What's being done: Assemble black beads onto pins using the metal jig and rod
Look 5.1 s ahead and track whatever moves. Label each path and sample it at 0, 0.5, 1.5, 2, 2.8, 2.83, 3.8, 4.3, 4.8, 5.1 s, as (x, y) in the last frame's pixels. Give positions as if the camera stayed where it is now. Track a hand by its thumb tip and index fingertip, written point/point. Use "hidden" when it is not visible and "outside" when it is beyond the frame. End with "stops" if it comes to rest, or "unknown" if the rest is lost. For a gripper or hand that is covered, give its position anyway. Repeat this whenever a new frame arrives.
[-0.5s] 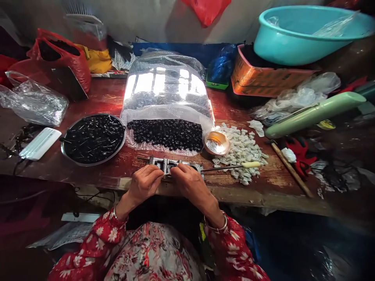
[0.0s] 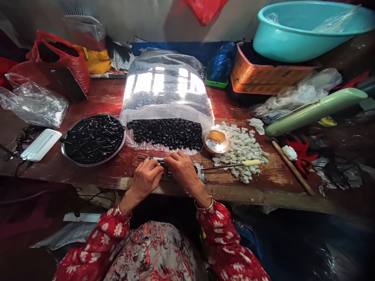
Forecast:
metal lever rod with pale yellow handle: (233, 165) (233, 165) (225, 197) (208, 207) (196, 208) (196, 209) hidden hidden (203, 211) (219, 201)
left hand: (162, 170)/(163, 170) (162, 170)/(162, 170) (159, 170)/(159, 159) (160, 174)/(159, 157) (162, 178)/(159, 157) (162, 178)/(159, 157) (166, 183)/(158, 158) (163, 177)/(157, 160) (154, 173)/(158, 163) (157, 172)/(163, 167)
right hand: (166, 162)/(166, 165) (185, 160)/(182, 160) (229, 202)/(230, 207) (212, 217)/(214, 234) (195, 221)/(193, 238) (195, 221)/(193, 238) unknown

